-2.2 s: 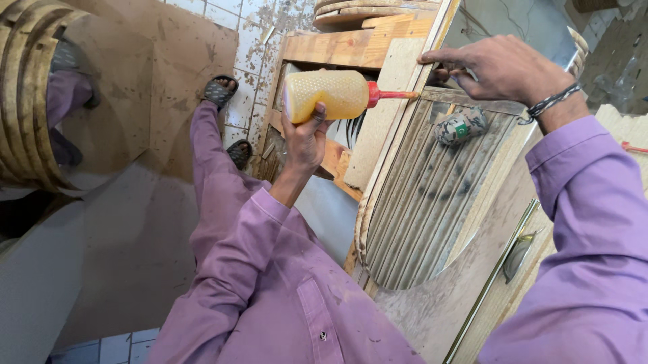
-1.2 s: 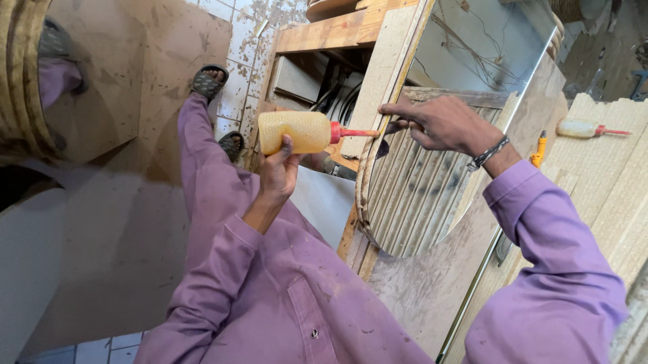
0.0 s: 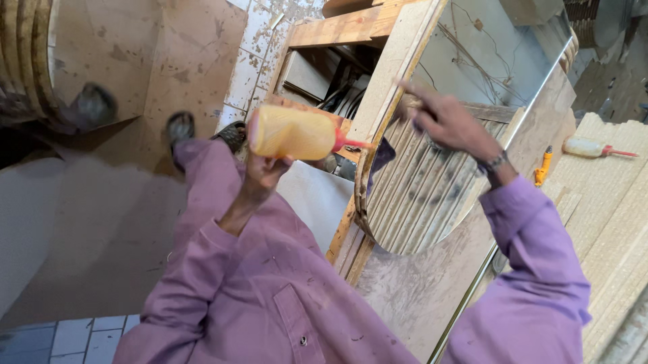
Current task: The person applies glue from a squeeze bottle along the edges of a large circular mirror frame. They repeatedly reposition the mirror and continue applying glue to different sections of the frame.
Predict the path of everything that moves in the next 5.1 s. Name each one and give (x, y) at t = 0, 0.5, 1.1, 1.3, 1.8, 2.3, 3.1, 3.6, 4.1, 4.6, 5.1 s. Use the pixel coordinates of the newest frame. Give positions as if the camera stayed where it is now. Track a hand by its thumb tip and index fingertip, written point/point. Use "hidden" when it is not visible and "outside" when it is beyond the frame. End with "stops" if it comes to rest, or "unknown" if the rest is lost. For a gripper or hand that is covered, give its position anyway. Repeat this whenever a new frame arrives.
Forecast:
yellow glue squeeze bottle with red nozzle: (297, 134) (323, 126) (305, 137) (299, 134) (293, 146) (298, 162) (258, 101) (282, 78) (276, 93) (262, 89) (259, 97)
large arched mirror with wooden frame: (461, 106) (461, 111) (460, 103) (461, 107) (457, 101) (466, 116) (490, 48) (476, 36) (471, 43) (464, 55) (472, 58)
left hand: (291, 159)/(277, 115) (345, 158)/(301, 98) (311, 160)/(281, 117) (297, 152)/(275, 121) (283, 158)/(277, 136) (286, 168)/(297, 152) (233, 99)/(253, 95) (260, 65)/(280, 73) (259, 75)/(273, 90) (242, 70)/(262, 84) (238, 82)/(259, 89)
right hand: (412, 117)/(393, 87) (432, 61)/(415, 38) (416, 108)/(385, 75) (415, 113)/(380, 89) (412, 131)/(368, 116) (410, 153)/(366, 152) (424, 37)/outside (416, 28)/outside (384, 105)/(347, 82) (387, 99)/(352, 91) (374, 121)/(354, 120)

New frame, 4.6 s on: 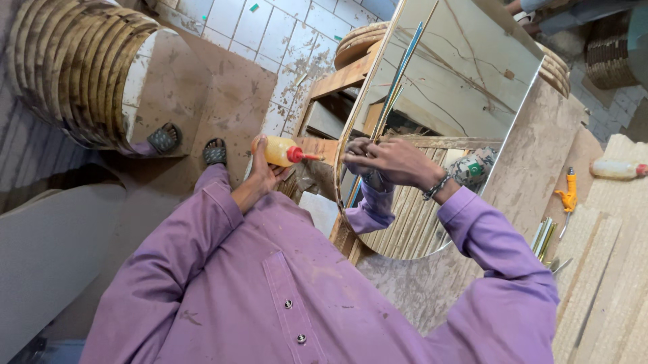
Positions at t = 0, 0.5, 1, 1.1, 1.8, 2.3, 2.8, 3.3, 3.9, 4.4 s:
yellow glue squeeze bottle with red nozzle: (277, 152) (274, 158) (275, 162) (276, 161) (277, 159) (272, 161) (265, 163) (245, 163) (252, 162) (251, 36)
large arched mirror with wooden frame: (437, 121) (445, 124) (431, 102) (430, 99) (438, 104) (449, 113) (444, 106) (443, 75) (447, 70) (434, 55)
left hand: (261, 137)/(279, 147) (256, 146)/(276, 152) (252, 157)/(281, 154) (253, 156)/(282, 153) (253, 155)/(283, 153) (249, 157)/(279, 153) (239, 161)/(271, 155) (219, 168)/(253, 152) (226, 165)/(251, 151) (236, 36)/(256, 24)
right hand: (375, 159)/(341, 152) (363, 178)/(343, 177) (383, 11)/outside (377, 9)/outside (364, 66)/(372, 14) (346, 136)/(352, 79) (342, 152)/(343, 97) (351, 142)/(339, 109) (378, 66)/(354, 33) (406, 52)/(402, 5)

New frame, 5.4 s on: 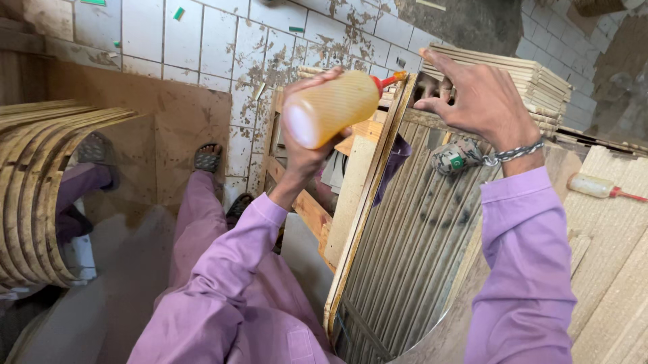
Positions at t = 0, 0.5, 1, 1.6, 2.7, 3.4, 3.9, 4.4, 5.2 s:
yellow glue squeeze bottle with red nozzle: (334, 106) (324, 110) (319, 127) (317, 155) (293, 220) (305, 242) (307, 233) (302, 249) (288, 261)
large arched mirror with wooden frame: (430, 227) (431, 231) (431, 213) (435, 205) (439, 225) (438, 235) (441, 238) (443, 237) (449, 245)
left hand: (353, 131)/(322, 83) (320, 120)/(303, 88) (312, 133)/(309, 114) (309, 159)/(305, 139) (284, 225)/(276, 204) (329, 275)/(289, 223) (324, 244)/(293, 219) (312, 259)/(290, 233) (282, 278)/(268, 251)
right hand: (415, 110)/(425, 49) (423, 130)/(413, 72) (456, 105)/(406, 85) (439, 143)/(409, 112) (400, 226)/(377, 187) (395, 237)/(380, 199) (386, 216)/(381, 146) (399, 224)/(378, 175) (390, 262)/(362, 223)

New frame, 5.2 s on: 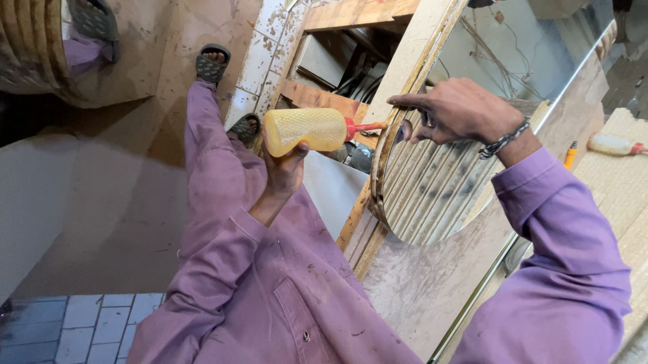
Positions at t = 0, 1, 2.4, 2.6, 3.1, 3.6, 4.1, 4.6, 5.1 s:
yellow glue squeeze bottle with red nozzle: (309, 130) (322, 187) (314, 149) (301, 118) (322, 18) outside (417, 163) (410, 229) (455, 216)
large arched mirror with wooden frame: (486, 101) (491, 116) (486, 108) (483, 98) (463, 67) (426, 72) (426, 72) (426, 74) (452, 11)
left hand: (302, 143)/(290, 119) (312, 167)/(324, 158) (285, 119)/(295, 126) (268, 95)/(283, 107) (280, 24)/(301, 51) (273, 28)/(293, 65) (276, 135)/(275, 158) (331, 71)/(323, 75) (332, 48)/(322, 45)
right hand: (413, 139)/(392, 97) (428, 164)/(385, 151) (389, 131)/(380, 98) (391, 135)/(363, 128) (390, 84)/(372, 46) (281, 61)/(338, 33) (329, 191)/(389, 204) (373, 214)/(394, 255) (345, 171)/(347, 164)

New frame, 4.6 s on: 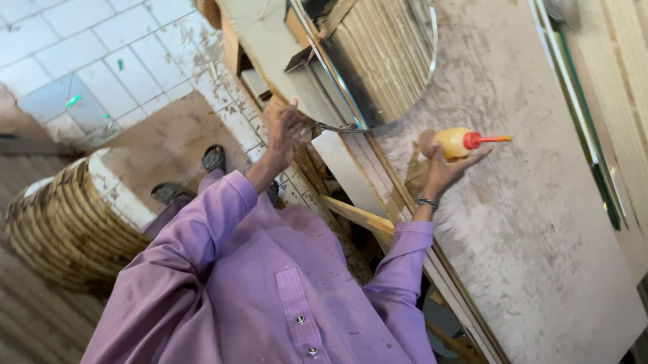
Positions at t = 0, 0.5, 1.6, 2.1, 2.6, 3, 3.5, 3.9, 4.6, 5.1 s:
yellow glue squeeze bottle with red nozzle: (452, 143) (461, 109) (461, 109) (461, 109) (481, 155) (461, 72) (311, 46) outside outside outside
large arched mirror with wooden frame: (339, 35) outside (340, 19) (358, 13) (355, 27) (369, 36) (369, 36) (369, 36) (372, 57) (377, 59)
left hand: (294, 106)/(296, 111) (278, 97)/(273, 100) outside (242, 54)/(238, 49) (232, 65)/(230, 56) (255, 138)/(274, 138) (245, 131)/(236, 122) (187, 81)/(124, 51) (177, 24)/outside (147, 51)/(135, 38)
right hand: (435, 144)/(489, 154) (376, 145)/(375, 136) (285, 133)/(299, 125) (338, 160)/(342, 152) (451, 159)/(497, 166) (433, 92)/(505, 57) (336, 74)/(360, 33) (225, 64)/(215, 64) (262, 41)/outside (272, 46)/(260, 22)

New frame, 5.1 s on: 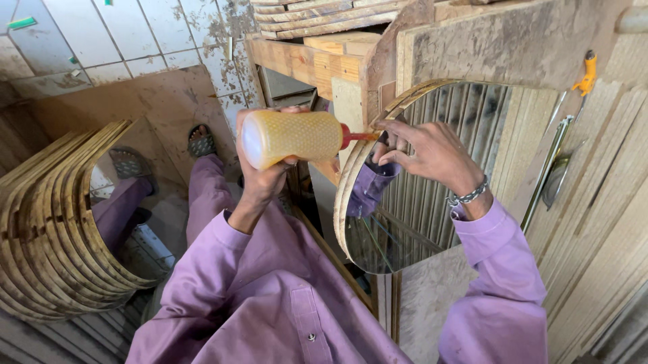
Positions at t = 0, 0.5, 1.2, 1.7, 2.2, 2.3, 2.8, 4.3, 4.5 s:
yellow glue squeeze bottle with red nozzle: (294, 138) (300, 235) (333, 320) (323, 319) (320, 321) (320, 322) outside (359, 239) (364, 238)
large arched mirror with wooden frame: (440, 177) (452, 169) (462, 155) (465, 150) (467, 138) (466, 136) (470, 139) (463, 85) (455, 83)
left hand: (300, 162)/(274, 116) (280, 176)/(260, 137) (287, 188)/(275, 162) (286, 191)/(276, 176) (286, 202)/(280, 185) (286, 204)/(282, 185) (268, 213)/(265, 181) (239, 122)/(259, 96) (240, 121)/(259, 93)
right hand: (385, 157)/(382, 122) (396, 157)/(390, 118) (403, 167)/(391, 122) (408, 165)/(387, 126) (401, 199)/(373, 170) (402, 200)/(372, 177) (405, 129)/(387, 100) (356, 47)/outside (345, 47)/outside

